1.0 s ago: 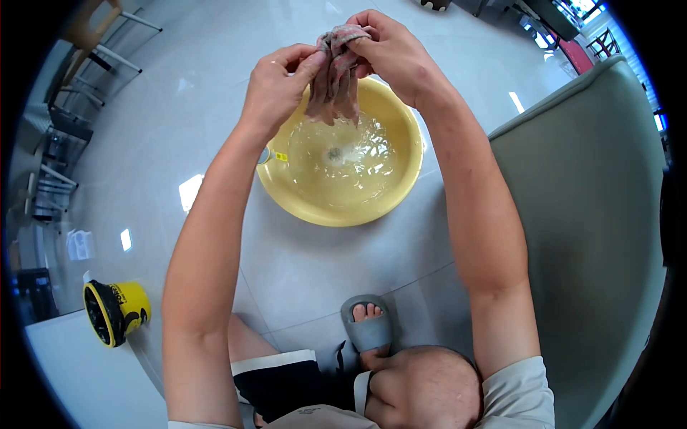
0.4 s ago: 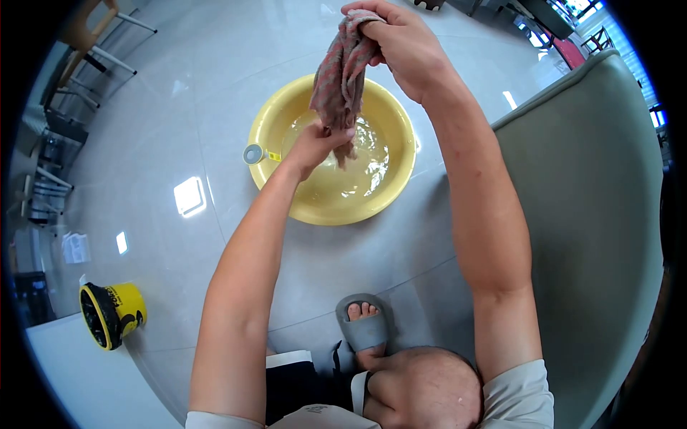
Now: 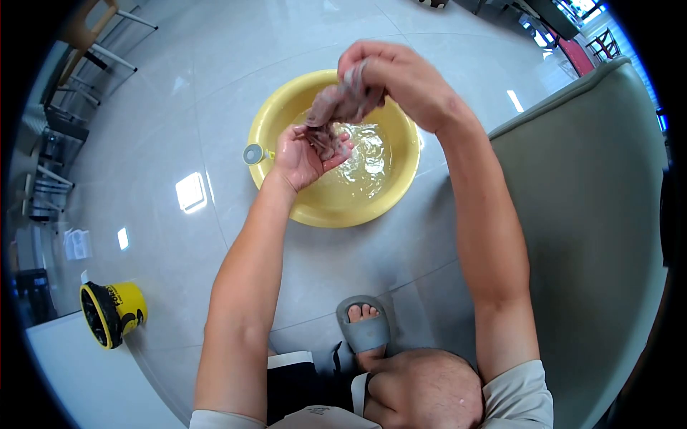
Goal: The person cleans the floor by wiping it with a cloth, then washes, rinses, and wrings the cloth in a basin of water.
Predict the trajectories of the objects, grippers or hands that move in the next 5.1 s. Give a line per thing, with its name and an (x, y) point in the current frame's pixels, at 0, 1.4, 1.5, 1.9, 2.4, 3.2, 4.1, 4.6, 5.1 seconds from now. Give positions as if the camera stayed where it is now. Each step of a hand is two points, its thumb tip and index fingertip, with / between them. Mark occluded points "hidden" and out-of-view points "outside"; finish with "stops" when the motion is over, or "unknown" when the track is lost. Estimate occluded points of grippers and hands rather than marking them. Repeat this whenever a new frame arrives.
pink and grey striped cloth: (341, 105) (332, 144) (334, 146) (346, 155) (325, 157) (343, 139) (338, 150) (335, 145) (326, 143)
left hand: (310, 119)/(339, 126) (338, 156)/(336, 154) (343, 157)/(341, 155) (333, 163)/(330, 151) (337, 156)/(330, 162) (331, 142)/(327, 133) (325, 153)/(328, 134) (324, 139)/(325, 127) (330, 152)/(325, 138)
right hand: (355, 74)/(343, 82) (356, 144)/(344, 121) (353, 150)/(338, 128) (357, 163)/(353, 161) (339, 152)/(331, 132) (350, 154)/(349, 137) (346, 162)/(345, 161) (334, 166)/(336, 164) (342, 124)/(343, 121)

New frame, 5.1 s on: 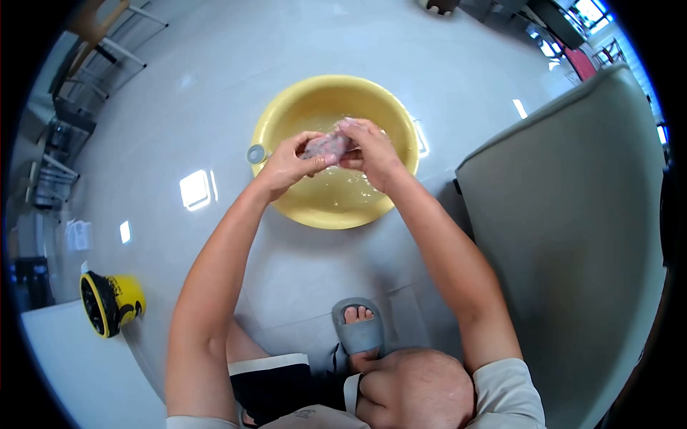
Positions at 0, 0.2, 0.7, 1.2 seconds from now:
pink and grey striped cloth: (327, 146) (296, 144) (156, 200) (148, 278)
left hand: (331, 154)/(327, 141) (267, 137)/(284, 135) (114, 218)/(128, 204) (111, 291)/(118, 280)
right hand: (343, 128)/(345, 125) (316, 133)/(309, 108) (175, 175)/(164, 160) (136, 243)/(149, 245)

